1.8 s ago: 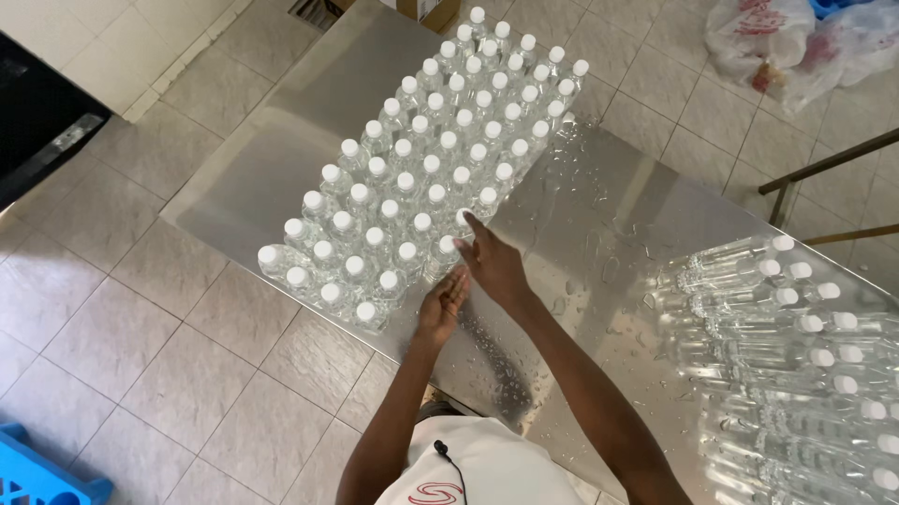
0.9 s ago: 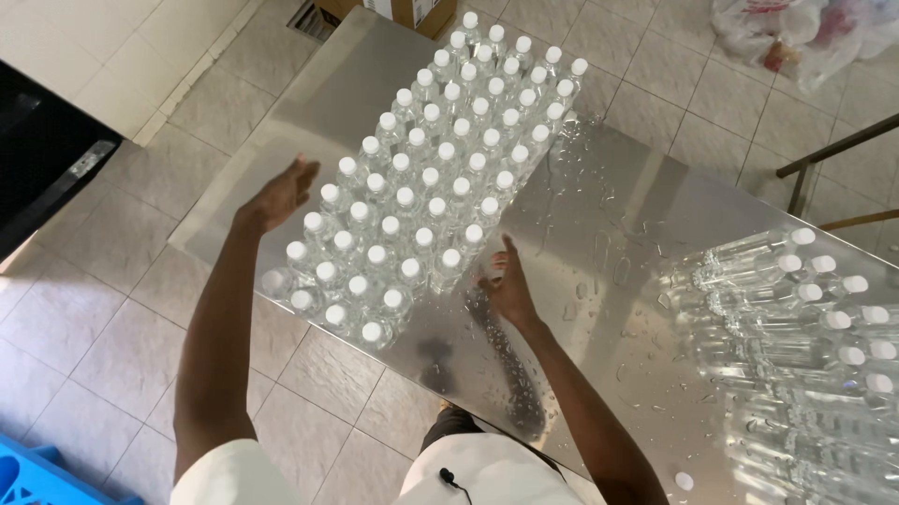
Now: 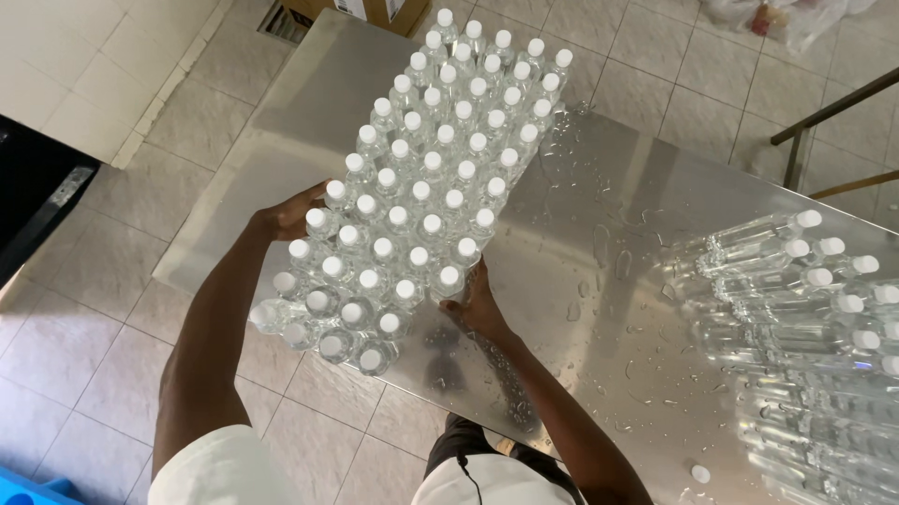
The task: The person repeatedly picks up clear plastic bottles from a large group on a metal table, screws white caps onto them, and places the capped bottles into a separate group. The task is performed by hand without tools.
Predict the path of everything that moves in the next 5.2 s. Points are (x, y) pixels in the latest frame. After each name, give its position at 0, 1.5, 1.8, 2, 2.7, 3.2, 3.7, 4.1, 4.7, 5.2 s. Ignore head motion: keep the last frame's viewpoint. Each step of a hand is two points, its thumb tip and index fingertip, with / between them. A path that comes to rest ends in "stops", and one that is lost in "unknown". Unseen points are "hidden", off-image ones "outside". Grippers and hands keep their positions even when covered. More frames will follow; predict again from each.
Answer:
clear plastic bottle with white cap: hidden (738, 272) (738, 272) (734, 267) (710, 395) (644, 404) (645, 402) (648, 405) (612, 382) (585, 442)
left hand: (335, 169)/(350, 201) (207, 175)/(218, 140) (265, 291)/(273, 282) (435, 374)/(424, 339) (766, 468)/(706, 370) (689, 415)/(670, 402) (700, 422)/(674, 403) (709, 432)/(677, 404) (677, 446)/(630, 374) (601, 493)/(608, 435)
right hand: (439, 304)/(481, 252) (565, 321)/(582, 290) (786, 302)/(789, 288) (768, 233)/(780, 231) (781, 393)/(769, 373) (790, 456)/(769, 435) (793, 502)/(777, 478) (780, 500)/(763, 474) (716, 469)/(699, 441) (664, 477)/(649, 454)

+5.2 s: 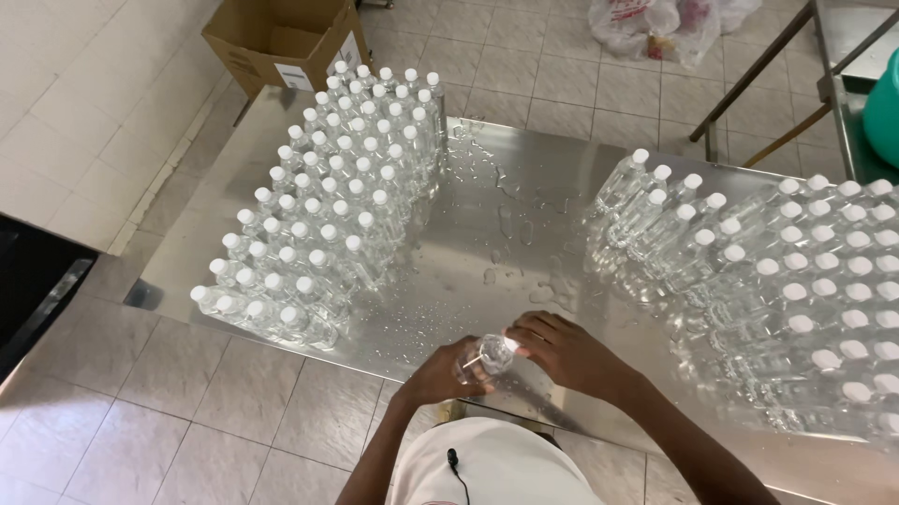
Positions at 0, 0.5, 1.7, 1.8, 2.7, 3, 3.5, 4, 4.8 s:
clear plastic bottle with white cap: (482, 361) (478, 358) (515, 361) (515, 363) (421, 331) (367, 312) (356, 284) stops
clear plastic bottle with white cap: (635, 224) (635, 224) (635, 224) (635, 224) (635, 224) (635, 224) (635, 224) (635, 224) (586, 265)
left hand: (489, 391)/(493, 344) (480, 393)/(485, 342) (519, 384)/(519, 344) (514, 385)/(516, 347) (448, 350)/(423, 316) (394, 314)/(368, 322) (390, 320)/(384, 319) (589, 241)/(581, 218) (586, 271)/(577, 261)
right hand: (521, 351)/(510, 337) (498, 353)/(515, 335) (559, 339)/(569, 362) (552, 343)/(566, 366) (421, 314)/(430, 306) (355, 297)/(365, 285) (514, 308)/(512, 305) (653, 438)/(649, 437) (708, 422)/(696, 421)

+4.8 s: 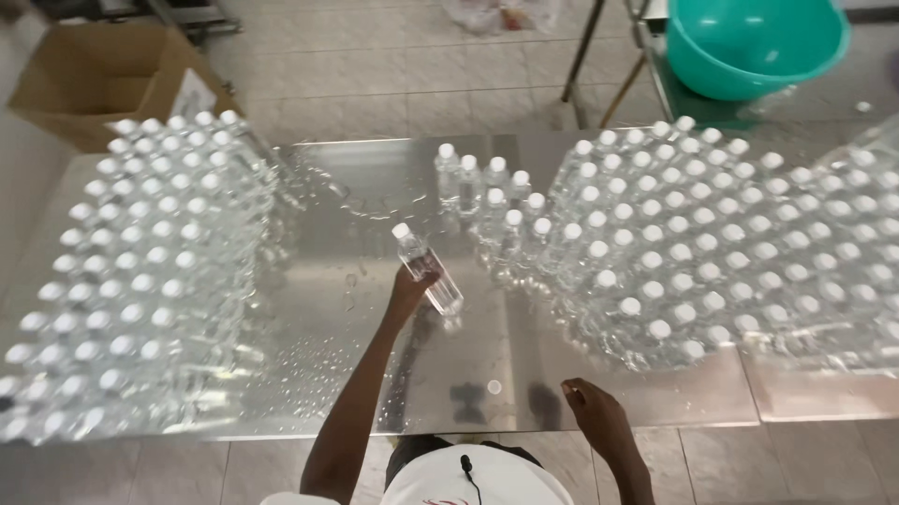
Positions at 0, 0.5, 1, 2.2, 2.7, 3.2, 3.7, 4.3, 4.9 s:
clear plastic bottle with white cap: (427, 271) (359, 393) (334, 394) (295, 353) (263, 338) (274, 358) (353, 391) (292, 452) (392, 426)
left hand: (440, 272)/(434, 263) (369, 363)/(373, 360) (354, 360)/(361, 353) (337, 332)/(344, 324) (328, 341)/(311, 302) (343, 362)/(326, 320) (390, 415)/(405, 358) (335, 469)/(380, 417) (423, 445)/(435, 393)
right hand: (568, 390)/(562, 391) (458, 366)/(454, 365) (426, 366)/(425, 365) (410, 381)/(415, 380) (407, 383)/(408, 384) (396, 339)/(450, 290) (421, 401)/(420, 368) (372, 450)/(395, 415) (458, 377)/(488, 404)

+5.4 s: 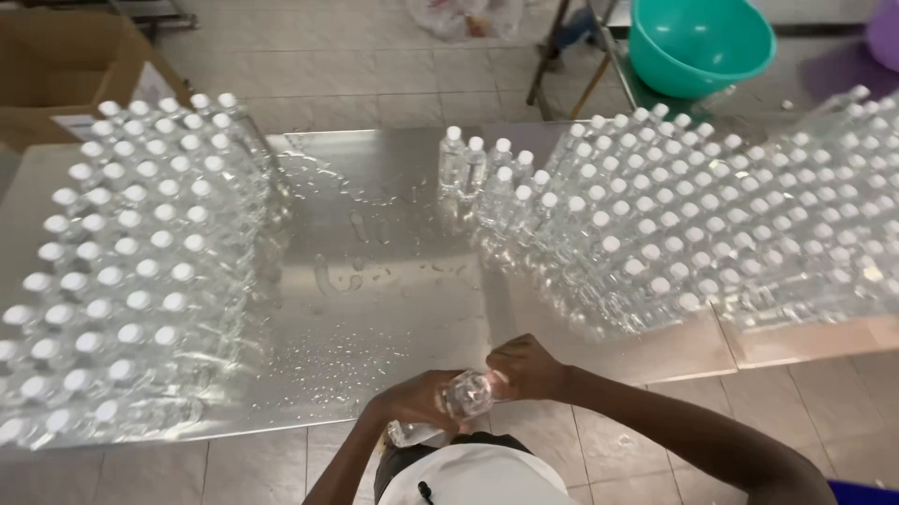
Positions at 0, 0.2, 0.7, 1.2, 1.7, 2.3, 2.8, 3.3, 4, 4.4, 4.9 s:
clear plastic bottle with white cap: (449, 403) (431, 375) (329, 420) (344, 377) (224, 396) (215, 382) (204, 367) stops
clear plastic bottle with white cap: (451, 161) (451, 161) (451, 161) (451, 161) (451, 161) (451, 161) (451, 161) (451, 161) (420, 212) (384, 321) (340, 350)
left hand: (458, 434)/(484, 386) (446, 394)/(435, 354) (372, 437)/(386, 396) (381, 391)/(371, 351) (296, 378)/(262, 365) (258, 385)/(242, 391) (287, 377)/(274, 386) (441, 199)/(423, 161) (426, 222)/(420, 210) (391, 314)/(397, 321) (362, 340)/(361, 344)
right hand: (479, 385)/(500, 375) (462, 332)/(485, 345) (391, 385)/(398, 359) (394, 333)/(420, 362) (240, 389)/(249, 372) (300, 384)/(289, 361) (425, 370)/(419, 361) (555, 399)/(550, 395) (584, 385)/(576, 377) (515, 347)/(509, 343) (422, 357)/(417, 354)

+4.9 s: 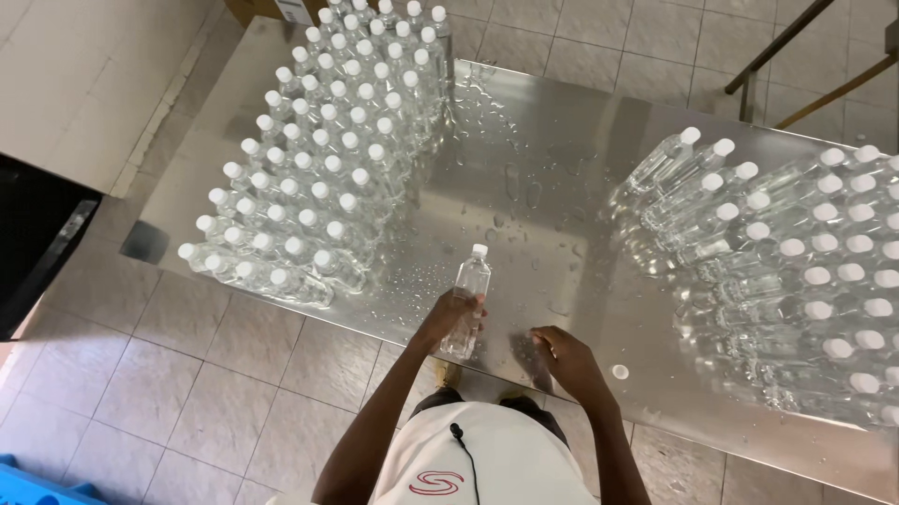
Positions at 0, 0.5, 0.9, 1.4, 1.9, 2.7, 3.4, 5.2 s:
clear plastic bottle with white cap: (466, 302) (429, 301) (413, 322) (419, 331) (443, 323) (439, 343) (435, 314) (328, 297)
left hand: (484, 297)/(479, 299) (451, 339)/(443, 293) (433, 341)/(415, 300) (436, 357)/(429, 312) (457, 344)/(448, 301) (460, 370)/(475, 327) (436, 324)/(454, 291) (506, 312)/(492, 277)
right hand: (538, 339)/(531, 332) (466, 278)/(461, 250) (445, 285)/(481, 318) (464, 311)/(465, 294) (489, 284)/(482, 298) (485, 317)/(502, 307) (487, 307)/(496, 319) (562, 338)/(586, 308)

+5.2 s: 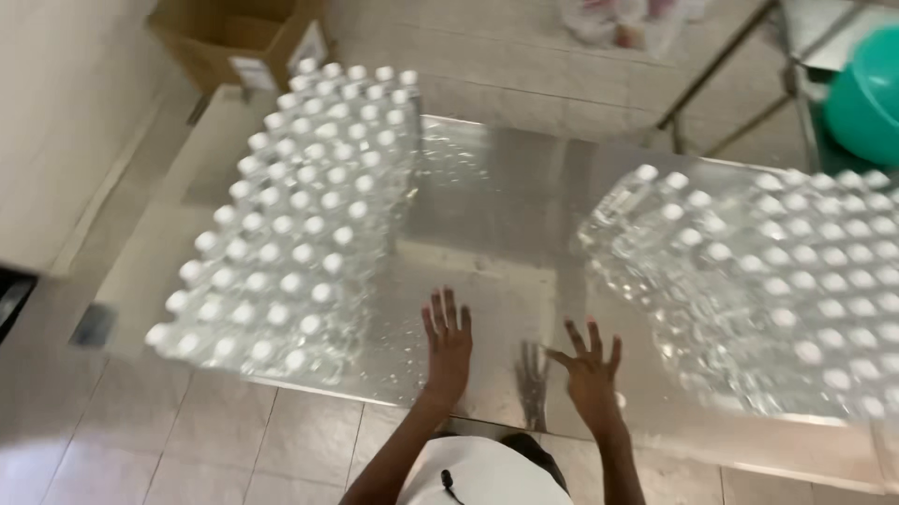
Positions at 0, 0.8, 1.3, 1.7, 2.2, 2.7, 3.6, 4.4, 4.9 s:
clear plastic bottle with white cap: (620, 198) (623, 194) (608, 204) (562, 315) (504, 359) (476, 350) (444, 334) (484, 333) (464, 336)
left hand: (499, 355)/(479, 320) (623, 204)/(595, 170) (604, 217)/(581, 187) (533, 299)/(550, 310) (503, 347)/(506, 339) (484, 341)/(488, 332) (459, 366)/(461, 297) (495, 365)/(492, 308) (482, 321)/(466, 314)
right hand: (555, 373)/(573, 340) (710, 500)/(707, 487) (724, 491)/(718, 476) (679, 422)/(672, 407) (596, 411)/(589, 397) (560, 394)/(554, 379) (493, 329)/(482, 286) (512, 311)/(527, 306) (579, 327)/(579, 301)

